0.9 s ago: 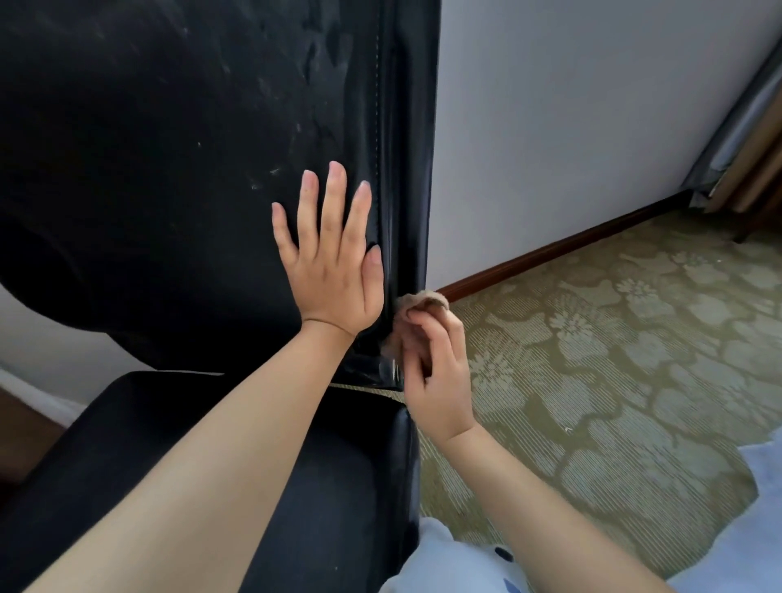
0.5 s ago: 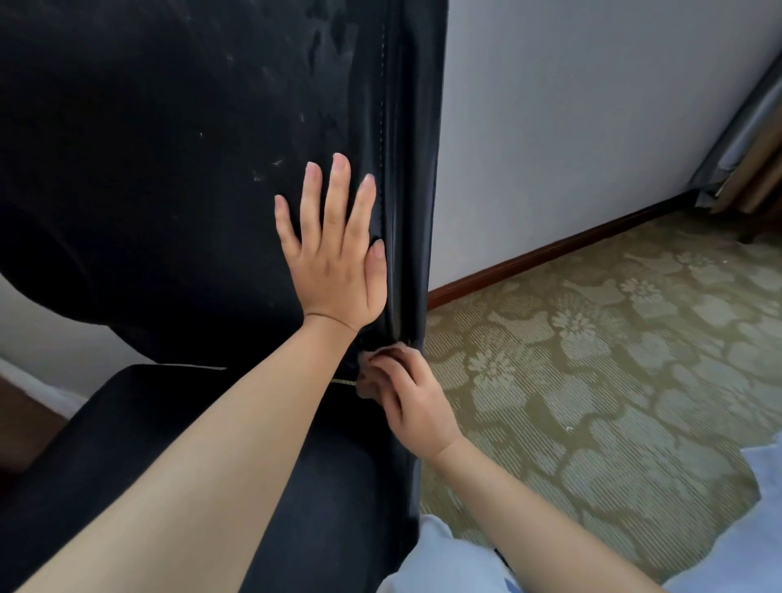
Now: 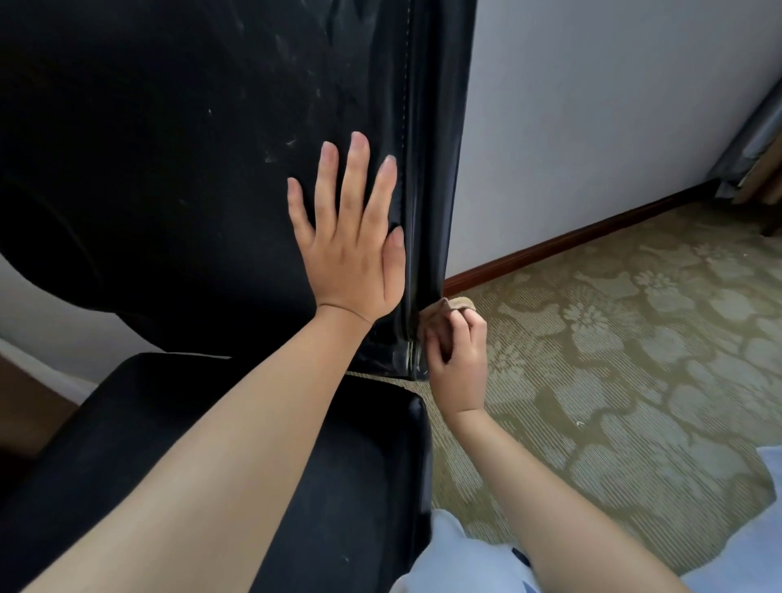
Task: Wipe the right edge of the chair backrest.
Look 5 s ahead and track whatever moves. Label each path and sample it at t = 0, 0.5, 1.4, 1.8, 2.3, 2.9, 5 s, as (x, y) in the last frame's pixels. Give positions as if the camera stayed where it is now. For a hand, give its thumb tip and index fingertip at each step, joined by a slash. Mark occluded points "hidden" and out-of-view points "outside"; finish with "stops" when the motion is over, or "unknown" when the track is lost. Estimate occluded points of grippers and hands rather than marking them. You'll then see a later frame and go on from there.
small brown cloth: (437, 319) (422, 343) (403, 371) (410, 368) (410, 356) (408, 366) hidden
right hand: (433, 332)/(444, 310) (417, 350)/(412, 332) (417, 381)/(408, 357) (423, 387)/(408, 363) (410, 375)/(418, 329) (412, 385)/(421, 337) unknown

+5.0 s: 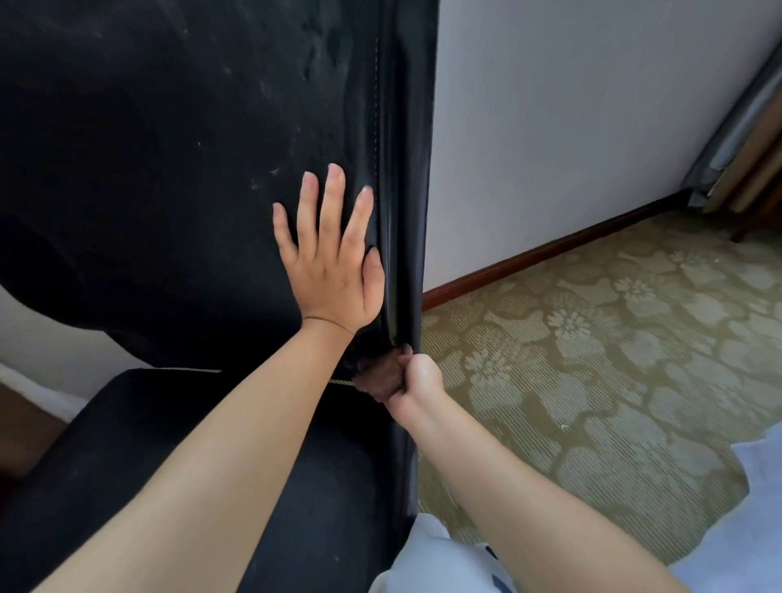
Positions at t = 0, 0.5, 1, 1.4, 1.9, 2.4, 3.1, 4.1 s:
small brown cloth: hidden hidden (396, 387) (400, 367) (413, 328) (414, 252) (328, 323) (82, 559)
left hand: (373, 234)/(362, 179) (374, 237)/(364, 180) (376, 237)/(365, 182) (370, 236)/(360, 182) (358, 255)/(367, 206) (318, 250)/(355, 166) (281, 303)/(306, 315) (95, 466)/(90, 470)

